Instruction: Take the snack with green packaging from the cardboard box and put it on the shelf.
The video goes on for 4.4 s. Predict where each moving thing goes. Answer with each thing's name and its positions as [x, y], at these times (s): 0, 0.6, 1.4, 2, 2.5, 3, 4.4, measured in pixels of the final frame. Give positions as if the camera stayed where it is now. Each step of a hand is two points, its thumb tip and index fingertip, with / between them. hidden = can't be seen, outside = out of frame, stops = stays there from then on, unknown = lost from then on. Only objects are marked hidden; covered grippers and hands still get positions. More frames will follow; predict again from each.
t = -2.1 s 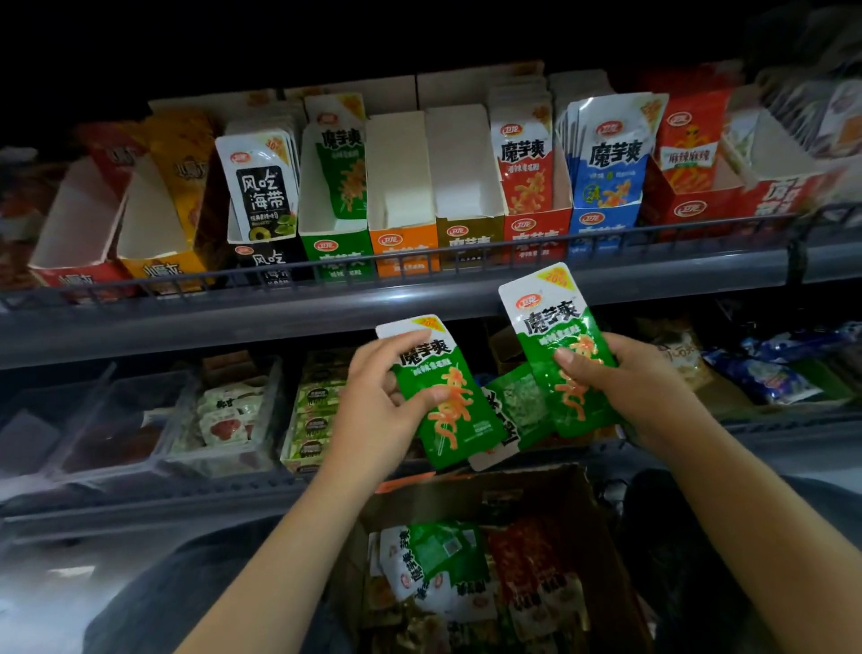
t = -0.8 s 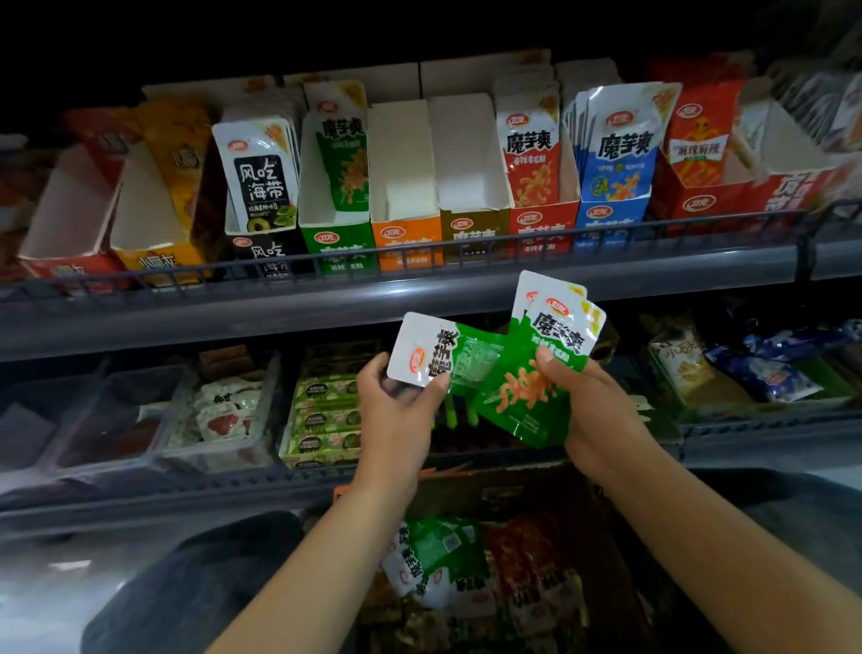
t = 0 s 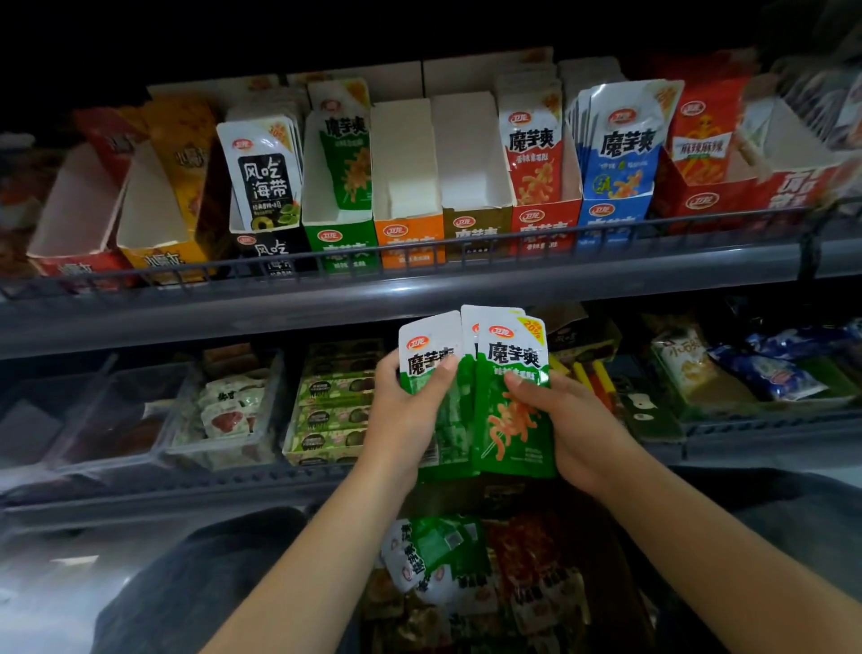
stack of green snack packets: [482, 394] [530, 376] [475, 399] [442, 332] [346, 112] [331, 95] [323, 114]
left hand: [454, 354]/[422, 345] [447, 344]/[447, 356] [432, 336]/[458, 328] [419, 290]/[425, 258] [323, 91]/[321, 77] [307, 66]/[304, 63] [343, 118]/[341, 103]
right hand: [502, 379]/[489, 372] [526, 359]/[516, 350] [470, 379]/[471, 363] [449, 313]/[453, 293] [347, 102]/[366, 86] [332, 87]/[341, 61] [386, 135]/[395, 104]

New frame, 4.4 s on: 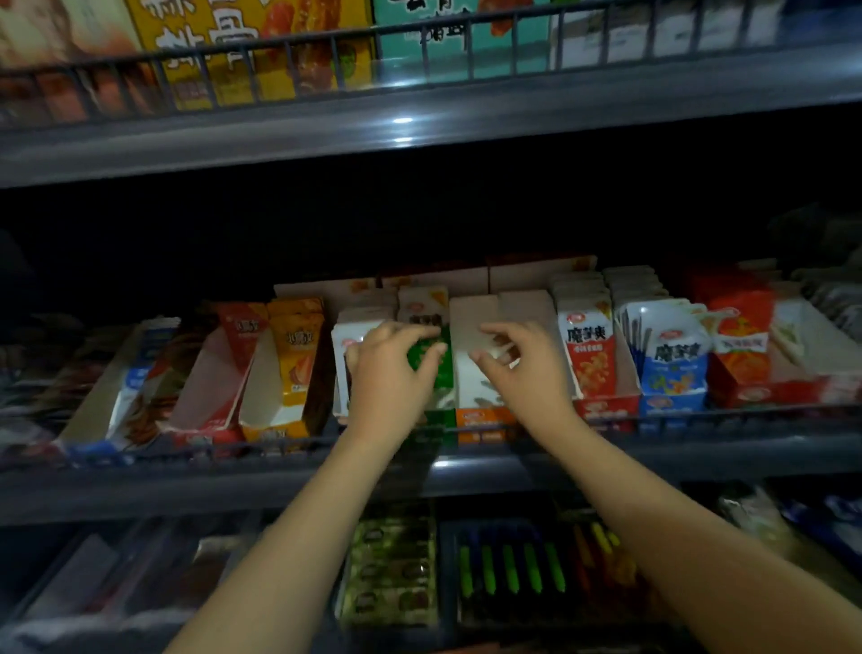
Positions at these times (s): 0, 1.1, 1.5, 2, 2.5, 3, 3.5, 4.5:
left hand: [442, 342]/[439, 327] outside outside outside outside outside outside outside
right hand: [473, 350]/[480, 323] outside outside outside outside outside outside outside

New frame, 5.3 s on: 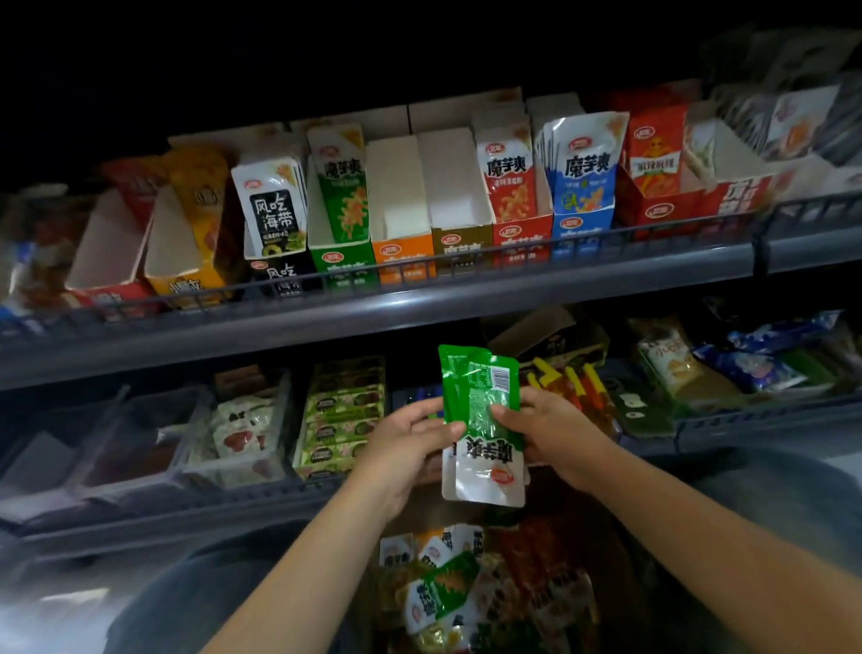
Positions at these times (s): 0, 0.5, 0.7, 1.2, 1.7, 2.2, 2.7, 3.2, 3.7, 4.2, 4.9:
stack of green snack packets: [482, 425] [510, 411] [513, 418] [507, 407] [457, 397] [471, 418] [471, 379] [466, 340] [412, 276] [341, 175] [336, 165]
left hand: [461, 427]/[455, 400] [483, 424]/[489, 380] [490, 427]/[500, 393] [470, 387]/[489, 383] [428, 366]/[444, 367] [456, 387]/[467, 393] [434, 354]/[457, 348] [429, 332]/[439, 313] [388, 277]/[381, 241] [326, 176]/[307, 142] [351, 230]/[353, 231]
right hand: [486, 403]/[482, 402] [504, 388]/[501, 397] [498, 397]/[489, 413] [496, 404]/[477, 412] [496, 367]/[461, 387] [483, 395]/[484, 419] [478, 363]/[472, 361] [467, 341]/[465, 333] [417, 271]/[414, 260] [343, 173]/[351, 160] [333, 168]/[340, 147]

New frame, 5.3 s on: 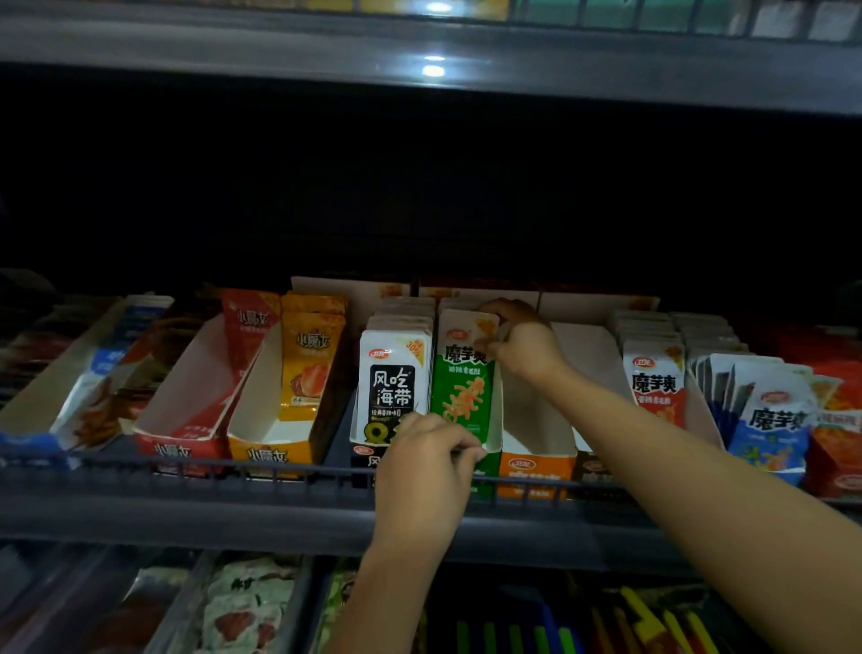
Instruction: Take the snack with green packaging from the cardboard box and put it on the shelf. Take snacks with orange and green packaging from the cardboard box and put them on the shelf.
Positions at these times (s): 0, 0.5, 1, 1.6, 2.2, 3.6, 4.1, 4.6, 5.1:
stack of green snack packets: [463, 378] [479, 388] stops
left hand: [487, 436]/[484, 431] [487, 448]/[482, 432] outside/[554, 641] outside outside outside outside outside outside
right hand: [475, 342]/[478, 312] [491, 345]/[500, 318] outside/[585, 640] outside outside outside outside outside outside

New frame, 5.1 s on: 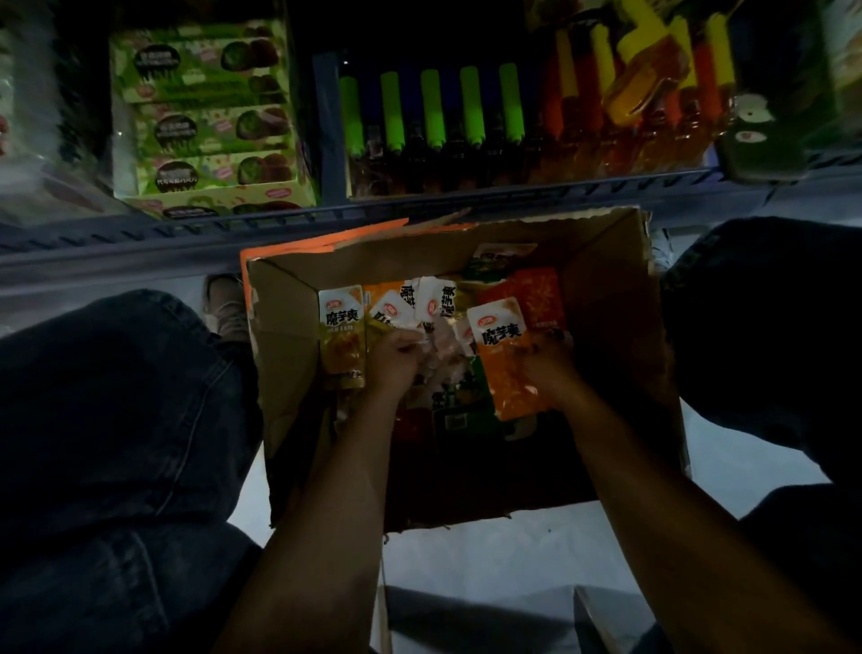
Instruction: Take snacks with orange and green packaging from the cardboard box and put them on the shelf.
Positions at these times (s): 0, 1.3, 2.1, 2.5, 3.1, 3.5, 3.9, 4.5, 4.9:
orange snack packet: [508, 359] [492, 344] outside hidden hidden hidden hidden hidden hidden
olive-yellow snack packet: [342, 336] [427, 344] hidden hidden hidden hidden hidden hidden hidden
left hand: [419, 348]/[422, 339] [427, 330]/[416, 325] unknown
right hand: [509, 352]/[507, 339] [489, 338]/[485, 327] unknown

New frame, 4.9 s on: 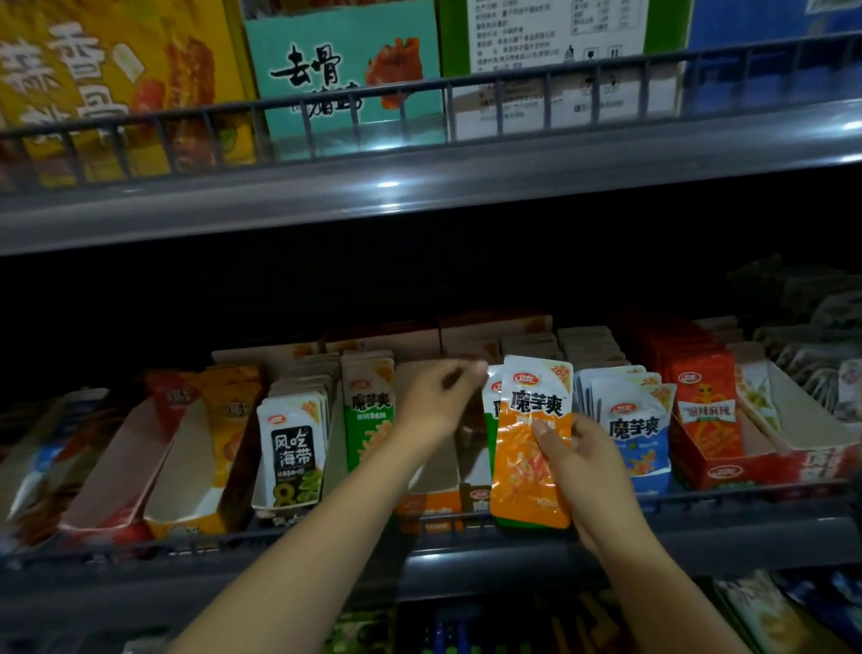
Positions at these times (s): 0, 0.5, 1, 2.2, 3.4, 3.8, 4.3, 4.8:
orange snack packet: [533, 442] [455, 474] [429, 439] [421, 373] hidden [420, 404] stops
green snack packet: [492, 429] [508, 521] [560, 429] [518, 449] [451, 451] [349, 368] [357, 399] [369, 425]
left hand: [485, 369]/[483, 366] [434, 426]/[412, 407] [404, 394]/[390, 380] [415, 345]/[401, 326] [437, 391]/[435, 376] [334, 328]/[336, 308] [345, 357]/[346, 345] [357, 379]/[354, 358]
right hand: [534, 416]/[534, 413] [464, 470]/[474, 458] [554, 411]/[568, 402] [509, 427]/[519, 419] [456, 441]/[456, 427] [445, 465]/[439, 440] [443, 477]/[435, 473] [445, 480]/[437, 473]

